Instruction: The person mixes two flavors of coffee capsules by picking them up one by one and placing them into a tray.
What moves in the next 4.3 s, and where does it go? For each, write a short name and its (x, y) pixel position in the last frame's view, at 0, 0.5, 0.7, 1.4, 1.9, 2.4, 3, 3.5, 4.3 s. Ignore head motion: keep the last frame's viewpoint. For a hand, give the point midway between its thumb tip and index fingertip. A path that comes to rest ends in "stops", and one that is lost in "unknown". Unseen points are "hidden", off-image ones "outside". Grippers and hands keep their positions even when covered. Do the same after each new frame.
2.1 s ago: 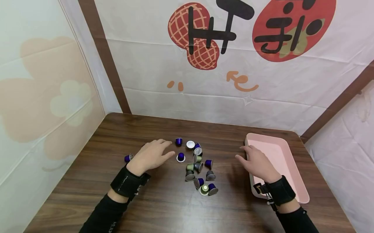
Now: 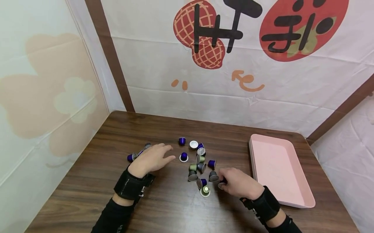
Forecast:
purple coffee capsule: (222, 184) (234, 168) (239, 161) (265, 147) (269, 149) stops
right hand: (213, 183) (224, 167) (230, 160) (256, 146) (261, 147) (256, 142) (226, 154) (207, 169) (203, 179)

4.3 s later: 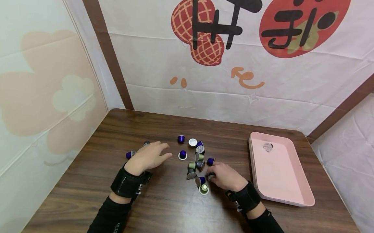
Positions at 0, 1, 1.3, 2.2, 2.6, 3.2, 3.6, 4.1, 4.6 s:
dark gray coffee capsule: (211, 176) (243, 159) (257, 152) (277, 160) stops
right hand: (202, 177) (231, 159) (244, 153) (267, 161) (270, 159) (254, 152) (233, 154) (209, 161) (203, 165)

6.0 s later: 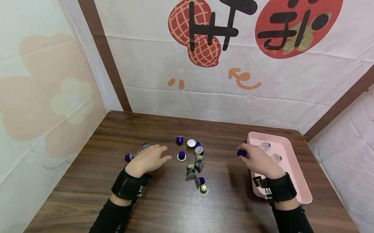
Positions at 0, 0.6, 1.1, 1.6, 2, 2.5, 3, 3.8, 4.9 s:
purple coffee capsule: (241, 153) (273, 151) (277, 150) (257, 158) stops
light green coffee capsule: (203, 189) (203, 189) (203, 189) (203, 189) (203, 189) (203, 189) (204, 190) (203, 195) (222, 187)
right hand: (231, 153) (260, 151) (266, 151) (264, 150) (251, 150) (223, 164) (198, 190) (196, 196) (215, 187)

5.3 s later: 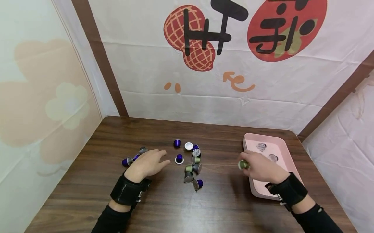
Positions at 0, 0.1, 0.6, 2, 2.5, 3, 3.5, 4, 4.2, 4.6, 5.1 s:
light green coffee capsule: (243, 164) (251, 159) (264, 156) hidden (290, 181) stops
dark gray coffee capsule: hidden hidden hidden (148, 166) (154, 166) (174, 160) (190, 154) (200, 155) (202, 155) (202, 156) (216, 161)
left hand: (160, 157) (160, 157) (157, 156) (144, 163) (149, 165) (168, 160) (181, 154) (190, 155) (191, 156) (190, 157) (179, 159)
right hand: (234, 166) (240, 161) (253, 156) (251, 158) (240, 159) (216, 159) (194, 158) (192, 156) (192, 157) (193, 157) (208, 160)

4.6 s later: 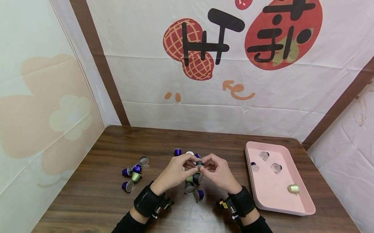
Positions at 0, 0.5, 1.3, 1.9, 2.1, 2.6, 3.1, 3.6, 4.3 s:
dark gray coffee capsule: (199, 165) (214, 170) (267, 162) (261, 169) (256, 157) stops
dark gray coffee capsule: (189, 188) (189, 188) (189, 188) (189, 188) (189, 188) (189, 188) (190, 186) (190, 186) (190, 168)
left hand: (191, 166) (180, 168) (167, 165) (165, 165) (165, 165) (172, 170) (181, 187) (181, 187) (179, 168)
right hand: (193, 166) (209, 168) (259, 161) (260, 164) (258, 161) (237, 160) (219, 159) (218, 159) (208, 162)

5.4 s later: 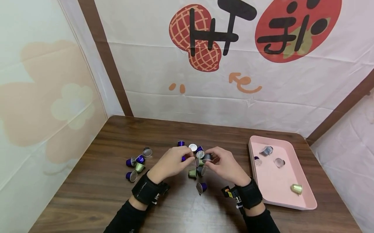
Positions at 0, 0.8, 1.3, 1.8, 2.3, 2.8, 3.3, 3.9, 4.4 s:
dark gray coffee capsule: (207, 158) (262, 156) (266, 157) (265, 162) (262, 158) (259, 154) stops
purple coffee capsule: (202, 188) (202, 188) (202, 188) (202, 188) (202, 188) (202, 188) (200, 185) (199, 186) (211, 178)
left hand: (185, 160) (170, 159) (168, 159) (167, 159) (168, 160) stops
right hand: (197, 159) (251, 157) (257, 159) (257, 158) (241, 152) (210, 163) (191, 183) (190, 188) (199, 178)

